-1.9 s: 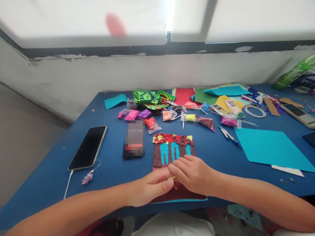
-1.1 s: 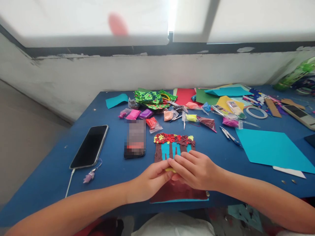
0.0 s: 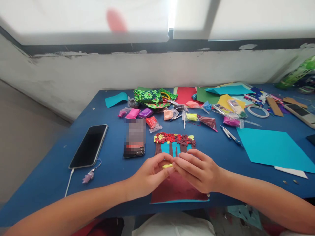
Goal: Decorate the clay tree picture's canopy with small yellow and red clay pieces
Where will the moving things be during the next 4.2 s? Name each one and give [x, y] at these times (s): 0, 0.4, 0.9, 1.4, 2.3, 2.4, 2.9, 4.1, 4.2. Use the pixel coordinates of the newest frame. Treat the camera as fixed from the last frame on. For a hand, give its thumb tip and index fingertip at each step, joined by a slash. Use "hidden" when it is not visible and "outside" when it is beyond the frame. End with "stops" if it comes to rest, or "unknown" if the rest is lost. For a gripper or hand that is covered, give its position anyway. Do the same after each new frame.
left hand: [177, 168]/[176, 166] [175, 169]/[176, 167] [173, 166]/[175, 169] [160, 146]/[165, 146] [168, 170]/[170, 159] [168, 170]/[168, 160] [168, 168]/[168, 161] [165, 160]/[162, 158] [165, 160]/[162, 158]
right hand: [183, 173]/[174, 167] [185, 176]/[176, 169] [186, 176]/[177, 170] [193, 140]/[186, 136] [192, 131]/[194, 133] [191, 131]/[194, 133] [190, 131]/[194, 133] [188, 129]/[191, 133] [189, 127]/[191, 132]

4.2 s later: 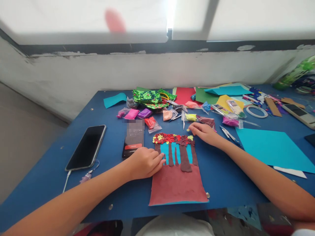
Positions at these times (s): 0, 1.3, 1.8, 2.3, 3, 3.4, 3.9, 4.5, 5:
left hand: [164, 161]/[161, 159] [164, 161]/[158, 164] stops
right hand: [188, 127]/[190, 133] [189, 136]/[192, 139] [188, 140]/[189, 141] [188, 139]/[190, 141] stops

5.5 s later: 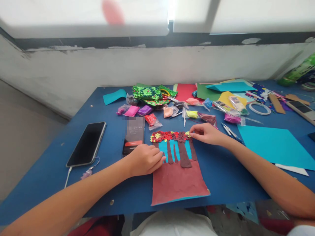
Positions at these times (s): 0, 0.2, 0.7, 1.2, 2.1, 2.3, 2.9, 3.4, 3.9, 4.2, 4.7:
left hand: [165, 158]/[158, 161] [164, 158]/[158, 161] [164, 158]/[159, 160] [165, 158]/[158, 161] [165, 158]/[158, 161] [165, 158]/[158, 161] [165, 157]/[159, 160] [165, 158]/[159, 160] [164, 159]/[164, 163] [165, 174]/[181, 165] [169, 167]/[170, 176]
right hand: [188, 135]/[190, 138] [188, 137]/[190, 138] [189, 135]/[190, 138] [191, 135]/[190, 138] [192, 135]/[190, 136] [192, 135]/[190, 136] [193, 136]/[190, 137] [191, 136]/[190, 137] [187, 149]/[190, 151] [178, 180]/[170, 172] [177, 173]/[173, 168]

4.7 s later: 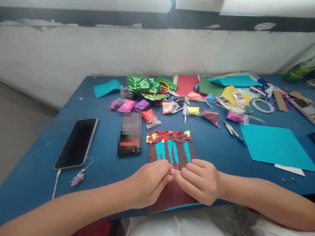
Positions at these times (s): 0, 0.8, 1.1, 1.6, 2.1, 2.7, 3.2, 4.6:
small yellow clay piece: hidden hidden hidden [184, 167] [185, 170] [180, 182] [180, 182] [177, 177]
left hand: [169, 174]/[170, 184] [167, 165]/[177, 164] [164, 165]/[176, 167] [161, 168]/[175, 168] [165, 168]/[175, 169] [174, 179]/[177, 186] [174, 181]/[177, 186] [176, 172]/[174, 181]
right hand: [179, 182]/[174, 175] [183, 167]/[182, 164] [181, 162]/[190, 174] [180, 172]/[181, 167] [178, 178]/[180, 164] [174, 201]/[174, 170] [174, 203]/[174, 169] [190, 184]/[181, 178]

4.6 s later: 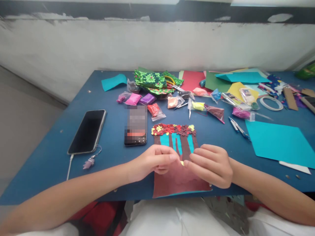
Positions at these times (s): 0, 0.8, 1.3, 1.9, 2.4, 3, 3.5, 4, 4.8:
yellow clay lump: hidden hidden hidden hidden hidden hidden hidden [173, 153] [175, 162]
small yellow clay piece: [182, 163] [191, 127] stops
left hand: [181, 157]/[178, 167] [167, 161]/[166, 168] [167, 162]/[165, 169] [168, 161]/[165, 168] [169, 161]/[167, 168] [169, 160]/[169, 167] [170, 159]/[170, 166] [172, 155]/[182, 153] [175, 164]/[182, 164]
right hand: [194, 169]/[185, 164] [189, 127]/[192, 129] [190, 127]/[191, 130] [194, 127]/[190, 130] [195, 128]/[189, 129] [197, 129]/[192, 130] [199, 127]/[192, 128] [189, 157]/[185, 153] [186, 168]/[181, 161]

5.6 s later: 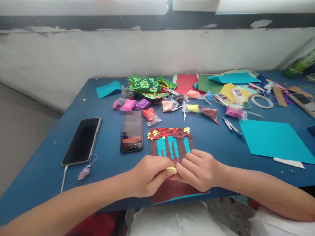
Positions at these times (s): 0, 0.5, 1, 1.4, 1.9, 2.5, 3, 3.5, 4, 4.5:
yellow clay lump: [171, 170] [168, 162] [163, 155] [160, 152] [159, 157] [157, 160] [157, 161] [155, 157] [153, 153] [152, 153]
small yellow clay piece: hidden hidden hidden hidden hidden hidden [177, 159] [175, 162] [170, 152] [169, 151]
left hand: [171, 170]/[169, 180] [174, 164]/[175, 168] [166, 156]/[168, 164] [160, 155]/[167, 159] [166, 157]/[160, 170] [168, 156]/[159, 176] [167, 160]/[170, 160] [166, 161]/[174, 165] [169, 150]/[168, 157] [169, 148]/[167, 155]
right hand: [172, 175]/[177, 167] [181, 169]/[175, 165] [189, 165]/[185, 165] [188, 152]/[178, 147] [187, 153]/[176, 147] [180, 153]/[185, 160] [180, 160]/[179, 158] [177, 161]/[180, 162] [172, 165]/[178, 158] [180, 166]/[170, 158]

